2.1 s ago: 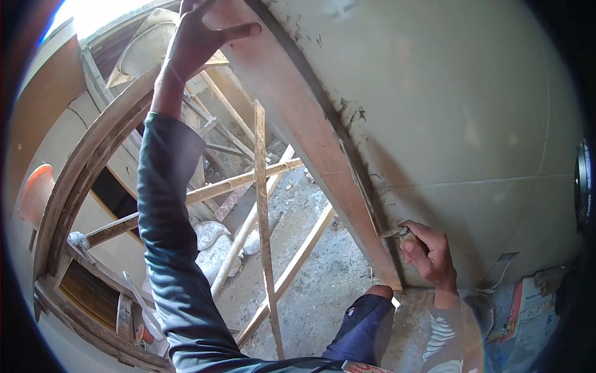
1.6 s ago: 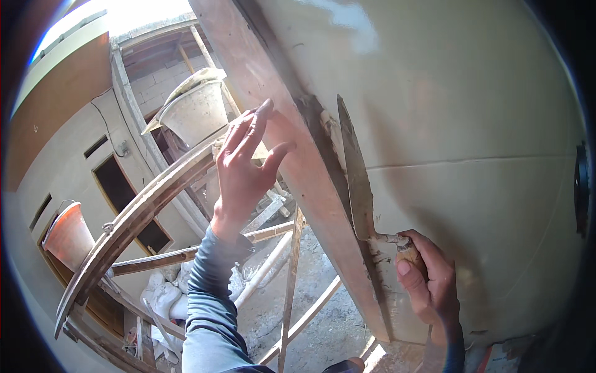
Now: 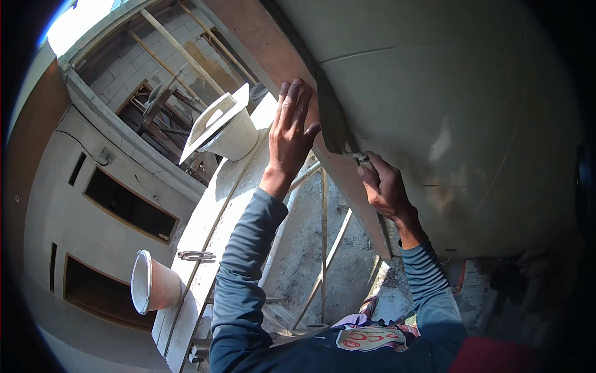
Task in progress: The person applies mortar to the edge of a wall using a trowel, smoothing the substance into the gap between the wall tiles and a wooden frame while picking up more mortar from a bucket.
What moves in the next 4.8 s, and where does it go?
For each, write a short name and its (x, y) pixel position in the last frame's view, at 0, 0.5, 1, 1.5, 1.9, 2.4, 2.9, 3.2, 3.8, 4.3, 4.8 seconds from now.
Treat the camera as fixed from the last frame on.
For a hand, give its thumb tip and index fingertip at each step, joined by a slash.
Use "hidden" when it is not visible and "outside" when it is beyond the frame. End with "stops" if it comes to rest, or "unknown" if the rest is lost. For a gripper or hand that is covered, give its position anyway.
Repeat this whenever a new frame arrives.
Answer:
metal trowel with wooden handle: (336, 142) (351, 153) (348, 158) (350, 160) (361, 109) (374, 191) (419, 206) (404, 192) (362, 120) (357, 138) (356, 181)
left hand: (315, 123)/(310, 90) (306, 117)/(290, 74) (305, 106)/(283, 47) (306, 100)/(287, 44) (300, 90)/(292, 40) (313, 82)/(287, 32) (326, 87)/(305, 44) (336, 92)/(310, 39) (321, 107)/(299, 47) (310, 109)/(288, 47) (313, 118)/(294, 44)
right hand: (362, 168)/(365, 156) (380, 180)/(375, 167) (374, 173)/(370, 173) (373, 174)/(367, 170) (382, 120)/(384, 126) (391, 208)/(388, 202) (429, 238)/(426, 232) (419, 230)/(423, 211) (391, 144)/(386, 137) (385, 165)/(384, 159) (380, 203)/(384, 190)

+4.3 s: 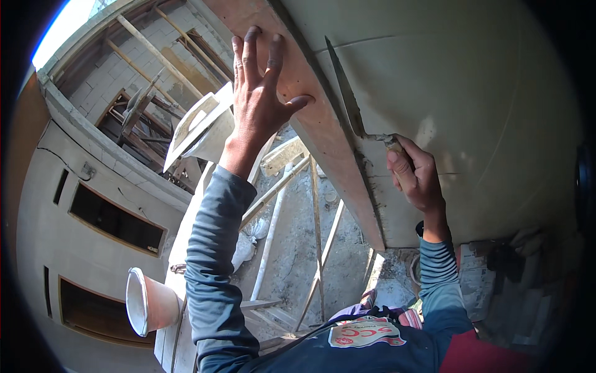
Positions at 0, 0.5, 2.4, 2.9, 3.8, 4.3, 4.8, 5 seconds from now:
metal trowel with wooden handle: (358, 124) (356, 171) (417, 270) (395, 210) (372, 237) (383, 251) (377, 243) (377, 238)
right hand: (389, 150)/(386, 144) (383, 191)/(384, 177) (424, 289)/(427, 287) (408, 226)/(410, 217) (384, 251)/(386, 244) (395, 256)/(391, 263) (389, 248)/(390, 258) (391, 245)/(389, 255)

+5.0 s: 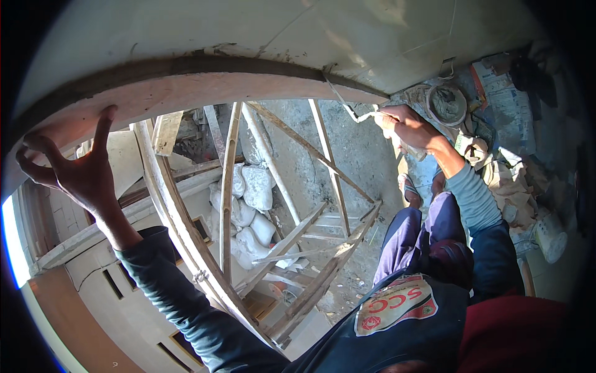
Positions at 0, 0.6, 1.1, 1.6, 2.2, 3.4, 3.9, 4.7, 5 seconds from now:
metal trowel with wooden handle: (353, 115) (261, 101) (250, 116) (316, 110) (419, 132) (423, 91) (420, 91) (402, 105) (395, 109)
left hand: (107, 104)/(37, 113) (125, 98)/(37, 118) (130, 99)/(40, 118) (124, 99)/(33, 121) (245, 78)/(216, 76) unknown
right hand: (377, 114)/(382, 127) (315, 102)/(308, 96) (303, 114)/(287, 84) (358, 120)/(352, 101) (431, 149)/(429, 139) (405, 90)/(408, 86) (402, 91)/(405, 86) (409, 115)/(410, 112) (405, 109)/(407, 115)

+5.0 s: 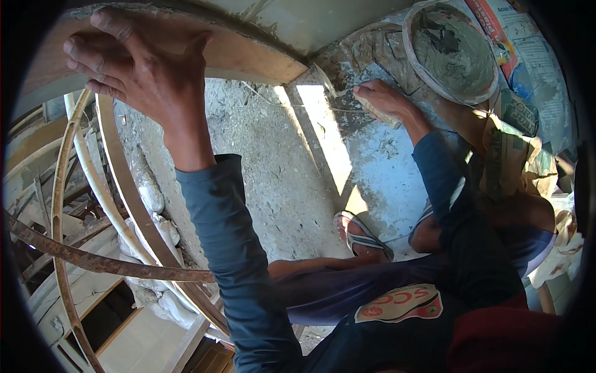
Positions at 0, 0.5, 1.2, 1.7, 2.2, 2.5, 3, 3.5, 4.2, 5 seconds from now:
metal trowel with wooden handle: (331, 88) (326, 88) (255, 35) (212, 23) (214, 12) (252, 45) (326, 79) (331, 84) (294, 64) hidden
left hand: (220, 32)/(109, 4) (208, 35)/(101, 10) (207, 31)/(105, 9) (205, 34)/(114, 14) (212, 39)/(114, 14) (208, 37)/(114, 12) (214, 36)/(110, 10) (197, 27)/(112, 7) (227, 40)/(131, 21) (162, 54)/(112, 28)
right hand: (354, 85)/(359, 98) (350, 79)/(362, 96) (360, 18)/(372, 66) (282, 24)/(275, 4) outside (309, 41)/(300, 20) (368, 80)/(356, 82) (354, 77)/(363, 92) (342, 46)/(356, 77) unknown

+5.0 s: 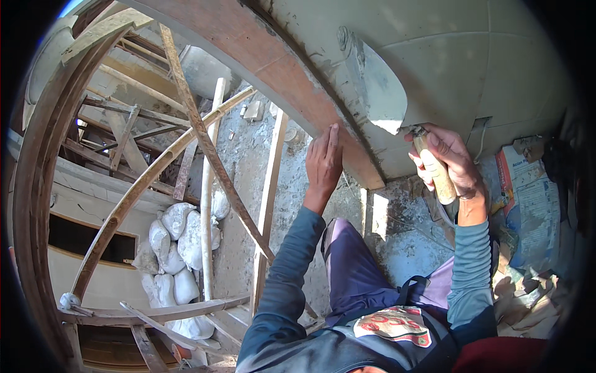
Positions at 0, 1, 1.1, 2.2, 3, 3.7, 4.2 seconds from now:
metal trowel with wooden handle: (388, 107) (357, 134) (357, 135) (314, 58) (318, 70) (293, 26) (285, 11)
left hand: (341, 147)/(334, 121) (311, 112)/(286, 64) (311, 112)/(286, 64) (292, 90)/(268, 47) (284, 83)/(261, 28) (264, 58)/(233, 11) (265, 53)/(235, 1)
right hand: (428, 129)/(406, 135) (386, 135)/(373, 130) (388, 133)/(375, 128) (354, 73)/(346, 70) (358, 71)/(356, 84) (333, 34)/(339, 47) (331, 15)/(340, 27)

